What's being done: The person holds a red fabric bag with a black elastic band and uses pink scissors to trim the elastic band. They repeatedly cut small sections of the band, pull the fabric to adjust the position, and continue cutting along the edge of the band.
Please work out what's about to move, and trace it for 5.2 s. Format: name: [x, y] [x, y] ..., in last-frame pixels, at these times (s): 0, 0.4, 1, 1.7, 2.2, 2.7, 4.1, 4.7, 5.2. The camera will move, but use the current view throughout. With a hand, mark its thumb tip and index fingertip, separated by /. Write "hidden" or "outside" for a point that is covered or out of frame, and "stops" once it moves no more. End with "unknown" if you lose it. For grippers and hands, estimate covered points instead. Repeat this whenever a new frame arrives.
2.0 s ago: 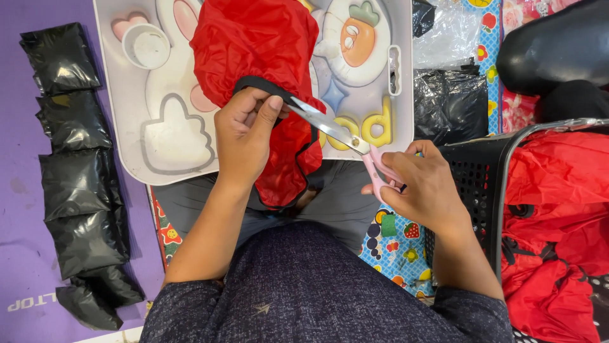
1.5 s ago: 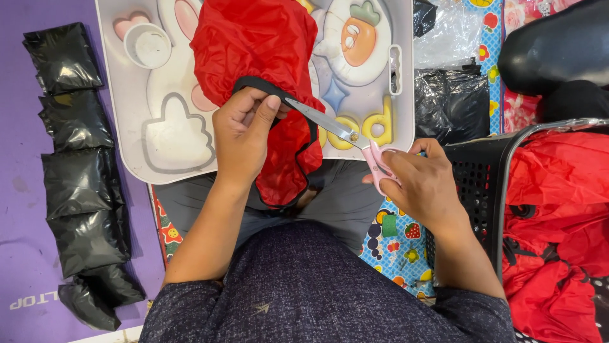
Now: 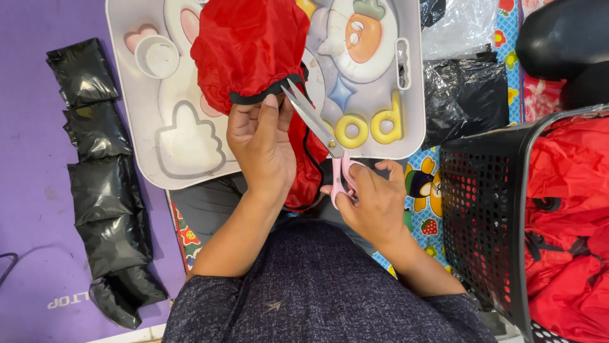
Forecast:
red fabric bag with black elastic band: [257, 71] [257, 73] [258, 73] [259, 74] [254, 76] [238, 78] stops
pink-handled scissors: [332, 145] [331, 144] [332, 144] [327, 144] [338, 139] [331, 137] [346, 122] [335, 133] [353, 130]
left hand: [270, 97]/[263, 89] [276, 99]/[266, 91] [273, 100]/[263, 90] [270, 104]/[258, 90] [248, 95]/[247, 88] [237, 90]/[248, 101] [237, 93]/[252, 106] [239, 97]/[254, 110] [244, 98]/[259, 110]
right hand: [329, 181]/[348, 169] [327, 181]/[345, 179] [326, 189]/[344, 176] [328, 189]/[338, 176] [333, 184]/[344, 174] [345, 170]/[349, 160] [354, 158]/[363, 148] [355, 161]/[358, 148] [358, 166]/[369, 153]

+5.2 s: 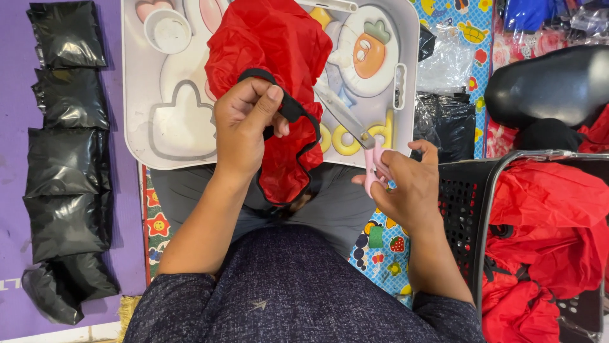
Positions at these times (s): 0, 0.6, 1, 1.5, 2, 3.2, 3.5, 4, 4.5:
red fabric bag with black elastic band: [273, 69] [280, 69] [279, 68] [278, 69] [280, 69] [285, 73] [287, 71] [295, 63] [296, 60]
pink-handled scissors: [365, 137] [350, 138] [353, 138] [350, 140] [353, 137] [353, 157] [351, 153] stops
left hand: [275, 85]/[285, 100] [281, 88]/[289, 105] [283, 91]/[291, 108] [282, 88]/[290, 105] [285, 91]/[292, 107] [291, 96]/[280, 84] [296, 95]/[286, 89] [305, 98]/[297, 85] [306, 95]/[298, 76]
right hand: [364, 173]/[377, 162] [365, 168]/[372, 155] [365, 165]/[371, 152] [363, 172]/[370, 159] [365, 163]/[373, 152] [363, 190]/[365, 177] [354, 186]/[360, 177] [331, 179]/[355, 176] [331, 180]/[354, 181]

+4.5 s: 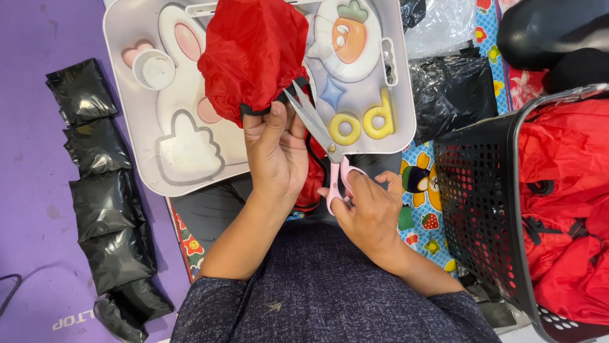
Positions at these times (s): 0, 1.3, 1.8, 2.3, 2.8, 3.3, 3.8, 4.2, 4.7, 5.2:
red fabric bag with black elastic band: [257, 74] [261, 73] [261, 77] [262, 74] [261, 73] [263, 75] [249, 74] [251, 77] [249, 81] [247, 82]
pink-handled scissors: [332, 150] [342, 149] [338, 147] [330, 146] [336, 144] [353, 133] [330, 146] [341, 134] stops
left hand: [276, 105]/[264, 88] [268, 103]/[255, 83] [272, 108]/[254, 90] [277, 112]/[261, 95] [268, 102]/[255, 85] [269, 102]/[260, 97] [254, 93]/[258, 102] [257, 96]/[266, 107] [250, 97]/[266, 109] [252, 98]/[265, 112]
right hand: [322, 182]/[344, 178] [329, 182]/[350, 171] [334, 174]/[351, 170] [341, 181]/[344, 179] [330, 184]/[341, 177] [331, 173]/[346, 164] [321, 183]/[341, 170] [357, 163]/[362, 154] [363, 152]/[370, 140] [356, 153]/[363, 142]

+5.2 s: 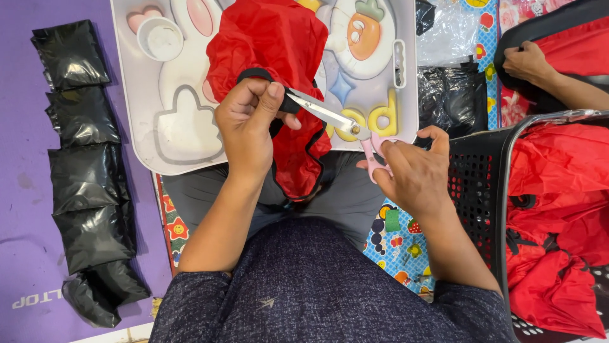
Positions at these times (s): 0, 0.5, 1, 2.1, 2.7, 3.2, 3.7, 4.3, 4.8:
pink-handled scissors: [356, 130] [353, 131] [355, 140] [377, 135] [350, 142] [349, 145] [348, 146] [345, 145] [352, 138]
left hand: [275, 82]/[286, 98] [272, 83]/[286, 106] [275, 82]/[281, 106] [265, 85]/[277, 90] [272, 93]/[287, 95] [272, 97]/[288, 97] stops
right hand: [367, 151]/[377, 141] [372, 157]/[376, 150] [374, 157]/[380, 146] [373, 175]/[390, 174] [360, 177]/[375, 167] [358, 178]/[372, 169] [356, 177]/[369, 169] [356, 180]/[369, 172] [359, 172]/[372, 167]

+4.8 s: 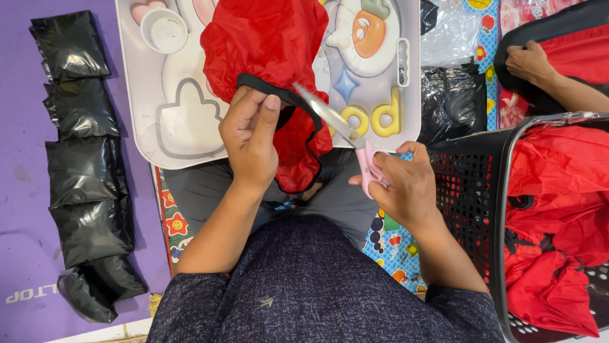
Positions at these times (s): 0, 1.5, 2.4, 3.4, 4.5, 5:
red fabric bag with black elastic band: [268, 65] [268, 61] [267, 61] [266, 62] [247, 49] [246, 51]
pink-handled scissors: [354, 136] [360, 139] [359, 137] [363, 136] [379, 86] [359, 72]
left hand: [275, 93]/[294, 91] [278, 89]/[287, 79] [278, 92]/[286, 89] [276, 92]/[282, 88] [192, 50]/[207, 59] [238, 78]/[215, 33]
right hand: [360, 170]/[373, 166] [378, 164]/[380, 153] [379, 166]/[385, 154] [373, 172]/[382, 165] [381, 119]/[392, 115] [366, 115]/[380, 108]

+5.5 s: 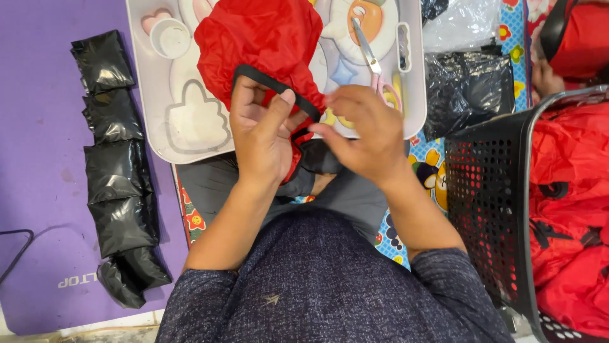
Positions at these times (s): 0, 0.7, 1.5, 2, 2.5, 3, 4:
red fabric bag with black elastic band: [263, 59] [225, 69] [268, 76] [303, 99] [323, 100] [296, 93] [324, 88]
left hand: [291, 91]/[273, 72] [127, 70]/[133, 68] [238, 105]/[264, 102] [200, 98]/[222, 103] [274, 113]/[293, 120] [240, 68]/[239, 86] [291, 95]/[288, 79]
right hand: [309, 119]/[326, 102] [372, 116]/[374, 114] [308, 136]/[331, 115] [414, 127]/[414, 115] [342, 132]/[347, 119] [401, 121]/[403, 112] [353, 127]/[377, 130]

